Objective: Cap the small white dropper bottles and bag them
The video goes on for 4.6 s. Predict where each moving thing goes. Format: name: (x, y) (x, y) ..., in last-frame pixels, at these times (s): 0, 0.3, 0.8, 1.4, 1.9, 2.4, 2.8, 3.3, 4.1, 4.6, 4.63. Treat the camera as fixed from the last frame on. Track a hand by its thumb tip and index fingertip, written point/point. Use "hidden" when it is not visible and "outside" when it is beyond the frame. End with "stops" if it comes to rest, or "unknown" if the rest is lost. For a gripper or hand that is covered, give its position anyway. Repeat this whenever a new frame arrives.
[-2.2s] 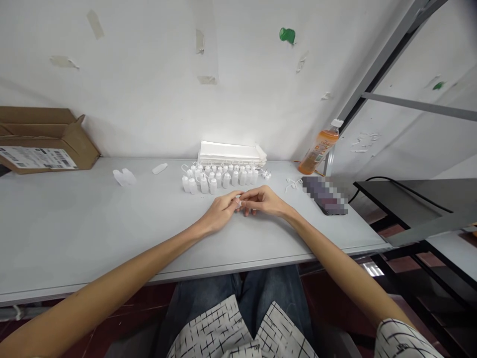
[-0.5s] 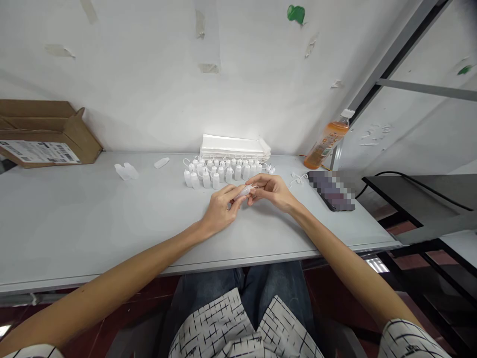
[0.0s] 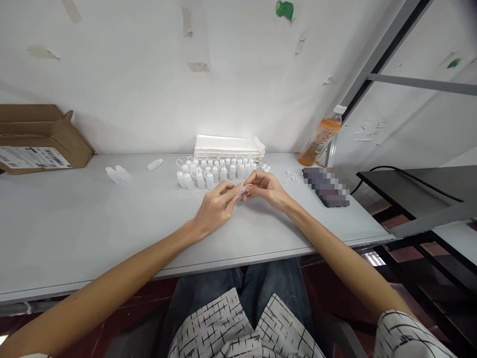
thin white cap tether: (247, 188) (248, 183) (243, 199) (244, 189) (245, 193) (246, 190) (246, 198) (246, 200) (244, 199) stops
white pointed dropper cap: hidden hidden hidden hidden hidden (265, 168) (265, 168) (265, 174) (238, 188) stops
left hand: (238, 195)/(248, 185) (240, 189)/(242, 181) (236, 194)/(245, 186) (238, 191)/(240, 183) (238, 196)/(240, 190) stops
right hand: (246, 188)/(248, 187) (244, 187)/(241, 183) (245, 191)/(240, 189) (244, 189)/(242, 184) (242, 193)/(240, 193) (272, 165)/(271, 164) (271, 172)/(268, 173) (264, 180)/(264, 179) (242, 188)/(240, 187) (241, 175)/(248, 193) (242, 176)/(247, 191)

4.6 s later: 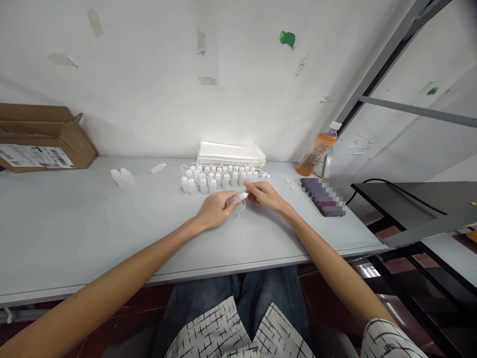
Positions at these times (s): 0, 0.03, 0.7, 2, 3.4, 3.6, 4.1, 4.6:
small white dropper bottle: (234, 200) (234, 200) (235, 200) (234, 201) (235, 202) (235, 195) (227, 193) (230, 197)
thin white cap tether: (243, 207) (243, 207) (240, 206) (240, 207) (242, 209) (241, 201) (235, 202) (241, 188)
white pointed dropper cap: (244, 196) (244, 195) (242, 196) (242, 198) (242, 196) (238, 187) (228, 186) (234, 194)
left hand: (241, 199)/(241, 200) (241, 199)/(240, 200) (240, 197)/(242, 201) (242, 199)/(244, 201) (244, 203)/(242, 200) (242, 195)/(237, 194) (237, 192)/(227, 192) (238, 201)/(239, 201)
right hand: (244, 182)/(249, 200) (244, 184)/(248, 197) (243, 193)/(243, 199) (243, 197)/(245, 202) (241, 190)/(253, 203) (247, 183)/(246, 191) (239, 205)/(241, 199) (249, 190)/(246, 185)

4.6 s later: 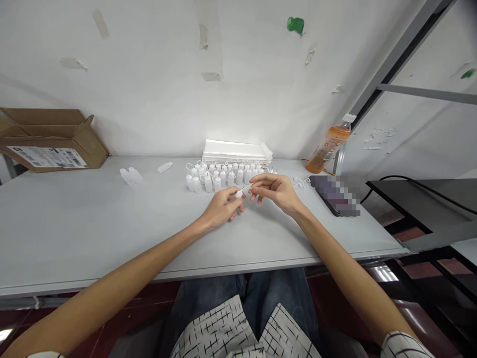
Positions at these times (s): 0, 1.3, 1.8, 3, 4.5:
small white dropper bottle: (236, 196) (238, 199) (238, 198) (243, 200) (221, 187)
white pointed dropper cap: (239, 193) (244, 195) (244, 195) (248, 199) (227, 179)
left hand: (243, 201)/(245, 200) (247, 196)/(252, 202) (247, 196)/(252, 201) (249, 204)/(251, 199) (163, 155)/(169, 156)
right hand: (254, 190)/(251, 184) (251, 192)/(249, 193) (252, 192)/(249, 194) (255, 197)/(251, 198) (231, 177)/(228, 180)

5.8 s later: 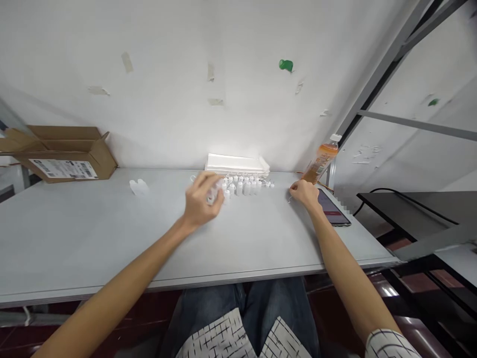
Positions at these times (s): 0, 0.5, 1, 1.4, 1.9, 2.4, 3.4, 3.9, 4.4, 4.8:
small white dropper bottle: (214, 191) (239, 207) (240, 209) (242, 211) (242, 214) (240, 212) stops
thin white cap tether: hidden hidden (288, 180) (282, 180) (248, 205) (248, 205) (249, 207) (246, 211) (249, 208) (248, 207)
left hand: (219, 189)/(225, 180) (240, 209)/(252, 204) (241, 211)/(251, 206) (244, 214)/(252, 206) (247, 217)/(252, 212) (246, 216)/(248, 207) (249, 213)/(249, 209) (244, 208)/(242, 220) (244, 211)/(244, 214) (242, 212)/(245, 213)
right hand: (292, 191)/(290, 191) (286, 176)/(284, 177) (290, 174)/(290, 174) (278, 175)/(278, 176) (249, 203)/(249, 204) (252, 205)/(248, 203) (249, 209)/(247, 207) (246, 213)/(244, 209) (250, 210)/(248, 208) (248, 209)/(245, 207)

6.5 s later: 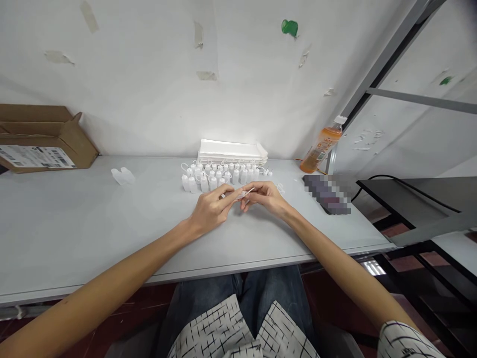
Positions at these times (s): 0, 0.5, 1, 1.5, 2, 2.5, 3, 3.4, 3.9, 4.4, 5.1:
thin white cap tether: (249, 191) (243, 199) (243, 204) (248, 203) (245, 205) (247, 203) (243, 189) (232, 203) (231, 213) (228, 219) (228, 213)
white pointed dropper cap: hidden hidden hidden hidden hidden hidden hidden (268, 173) (268, 173) (267, 173) (242, 192)
left hand: (234, 198)/(245, 192) (239, 196)/(244, 188) (237, 198)/(248, 191) (238, 194)/(242, 188) (238, 196)/(245, 191) (237, 201)/(239, 193) (238, 191)/(237, 188) (238, 192)/(240, 204) (243, 202)/(235, 208) (240, 207)/(241, 209) (239, 202)/(242, 194)
right hand: (245, 196)/(239, 195) (245, 195)/(237, 192) (248, 194)/(239, 192) (248, 194)/(241, 188) (247, 195)/(239, 193) (243, 195)/(239, 195) (250, 191)/(246, 197) (285, 172)/(282, 173) (273, 172)/(272, 172) (269, 175)/(268, 174) (245, 196)/(242, 191)

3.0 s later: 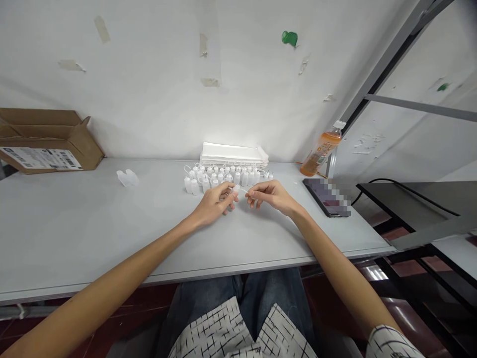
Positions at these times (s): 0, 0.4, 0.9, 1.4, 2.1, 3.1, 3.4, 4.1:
small white dropper bottle: (233, 193) (234, 201) stops
thin white cap tether: (244, 191) (233, 204) (232, 215) (229, 220) (229, 215) (229, 217) hidden hidden
white pointed dropper cap: hidden (269, 176) (269, 176) (267, 176) (243, 194) (238, 199) (236, 201) (235, 203)
left hand: (239, 193)/(238, 190) (239, 194)/(241, 206) (243, 204)/(236, 210) (241, 209)/(241, 211) (240, 204)/(242, 196) (241, 205)/(243, 205) stops
right hand: (251, 193)/(247, 199) (285, 175)/(282, 176) (274, 175)/(272, 175) (269, 178)/(268, 176) (246, 198)/(243, 193) (242, 196)/(241, 197) (237, 202)/(238, 207) (238, 198)/(243, 210)

